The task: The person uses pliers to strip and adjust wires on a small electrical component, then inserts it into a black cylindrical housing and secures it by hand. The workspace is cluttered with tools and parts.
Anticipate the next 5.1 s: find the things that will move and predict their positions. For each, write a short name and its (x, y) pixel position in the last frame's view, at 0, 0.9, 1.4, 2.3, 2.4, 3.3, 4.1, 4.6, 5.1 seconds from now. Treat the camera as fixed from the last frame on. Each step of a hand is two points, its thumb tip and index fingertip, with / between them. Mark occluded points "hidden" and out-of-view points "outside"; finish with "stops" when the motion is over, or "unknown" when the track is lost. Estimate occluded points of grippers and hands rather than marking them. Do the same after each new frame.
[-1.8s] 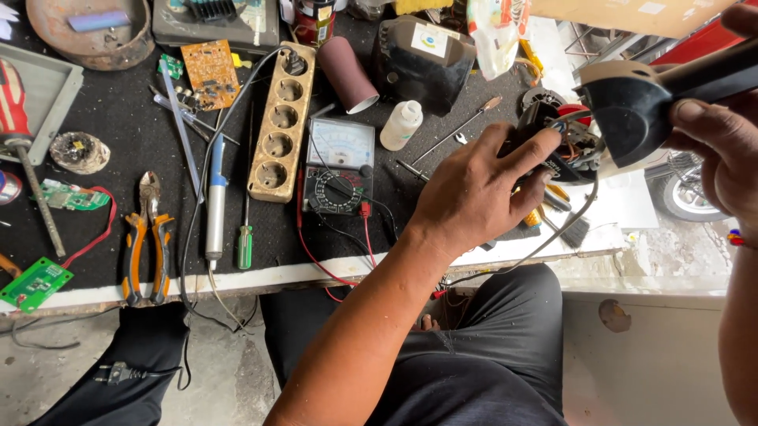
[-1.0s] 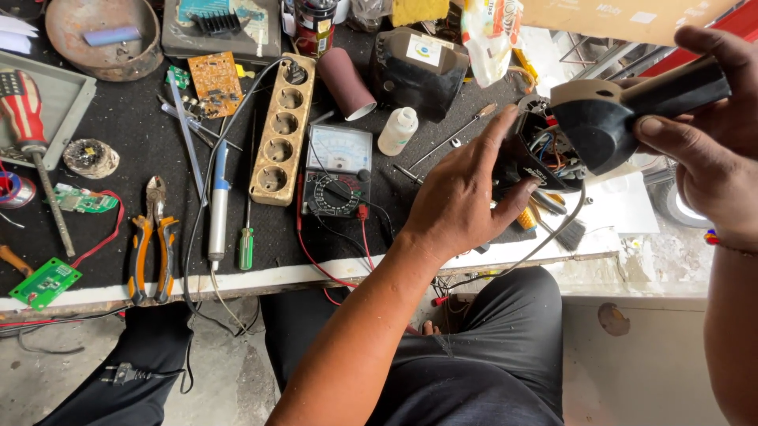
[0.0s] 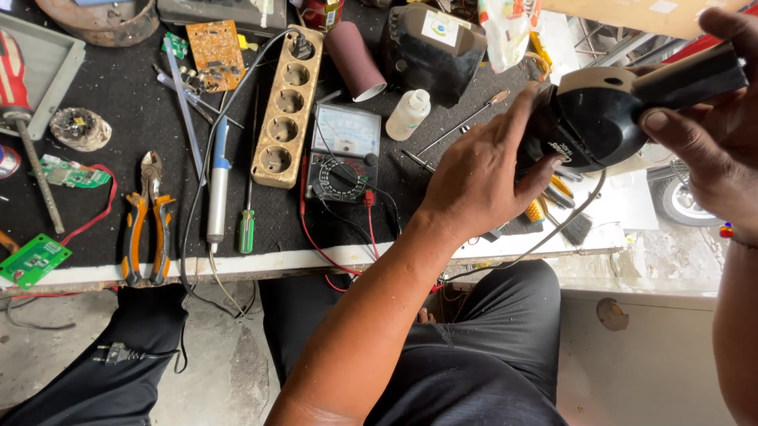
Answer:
black plastic cover with cylindrical tube: (628, 104) (635, 129) (627, 141) (631, 165) (632, 164) (630, 185) (623, 231) (625, 271) (635, 273)
black wired switch housing with fan motor: (545, 136) (545, 146) (537, 157) (540, 170) (541, 171) (548, 188) (552, 202) (556, 209) (567, 214)
left hand: (558, 160)/(534, 84) (562, 175)/(543, 95) (563, 186)/(543, 103) (611, 236)/(576, 116) (609, 240)/(574, 114) (622, 253)/(583, 125) (626, 277)/(607, 161) (608, 288)/(601, 194) (617, 288)/(606, 199)
right hand: (652, 116)/(705, 19) (623, 173)/(656, 108) (613, 189)/(645, 133) (628, 206)/(650, 141) (628, 203)/(649, 140) (619, 219)/(634, 176) (601, 266)/(647, 191) (587, 299)/(649, 225) (607, 297)/(655, 233)

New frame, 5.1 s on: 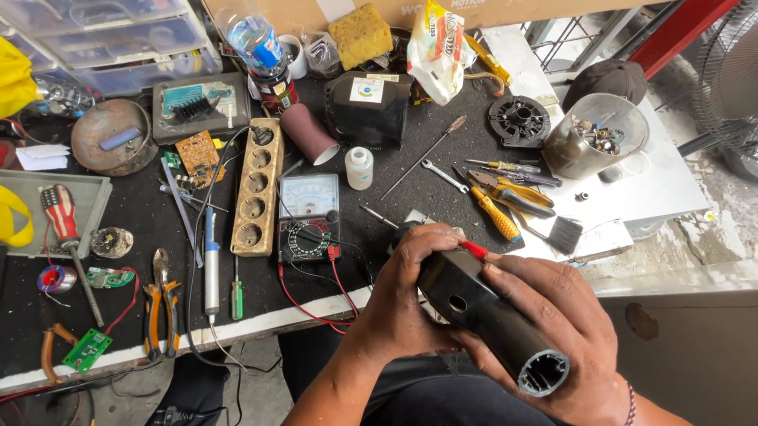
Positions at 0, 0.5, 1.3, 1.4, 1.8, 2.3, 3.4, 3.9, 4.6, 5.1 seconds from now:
black plastic cover with cylindrical tube: (481, 311) (479, 309) (495, 235) (495, 233) (492, 211) (484, 175) (530, 143) (563, 147) (585, 152) (587, 151)
black wired switch housing with fan motor: (424, 263) (422, 261) (434, 238) (435, 238) (436, 233) (440, 207) (480, 182) (490, 187) (506, 189) (507, 188)
left hand: (487, 323)/(450, 246) (482, 338)/(451, 244) (497, 281)/(444, 190) (496, 278)/(446, 188) (494, 274)/(443, 165) (489, 236)/(433, 148) (521, 212)/(456, 134) (532, 220)/(462, 148) (539, 222)/(474, 152) (540, 223)/(475, 154)
right hand: (461, 338)/(492, 271) (461, 339)/(493, 273) (474, 274)/(502, 201) (474, 270)/(502, 197) (488, 248)/(501, 197) (476, 207)/(496, 144) (536, 168)/(530, 120) (570, 170)/(569, 115) (593, 174)/(586, 121) (593, 172)/(588, 121)

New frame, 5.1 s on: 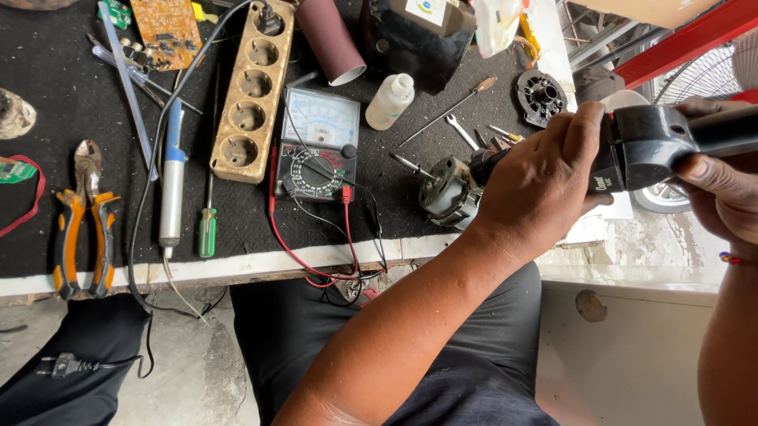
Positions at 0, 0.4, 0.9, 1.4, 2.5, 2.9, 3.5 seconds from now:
black plastic cover with cylindrical tube: (680, 140) (679, 144) (674, 168) (656, 183) (646, 266) (645, 313) (680, 348)
black wired switch housing with fan motor: (600, 160) (598, 163) (578, 185) (564, 191) (559, 232) (592, 268) (634, 287)
left hand: (608, 205)/(597, 110) (606, 193)/(595, 112) (620, 235)/(607, 115) (616, 244)/(590, 128) (642, 330)/(611, 195) (676, 346)/(665, 253) (705, 371)/(666, 267)
right hand: (684, 162)/(688, 108) (683, 175)/(688, 110) (671, 199)/(675, 129) (646, 206)/(662, 157) (627, 306)/(662, 225) (606, 342)/(654, 264) (660, 379)/(668, 287)

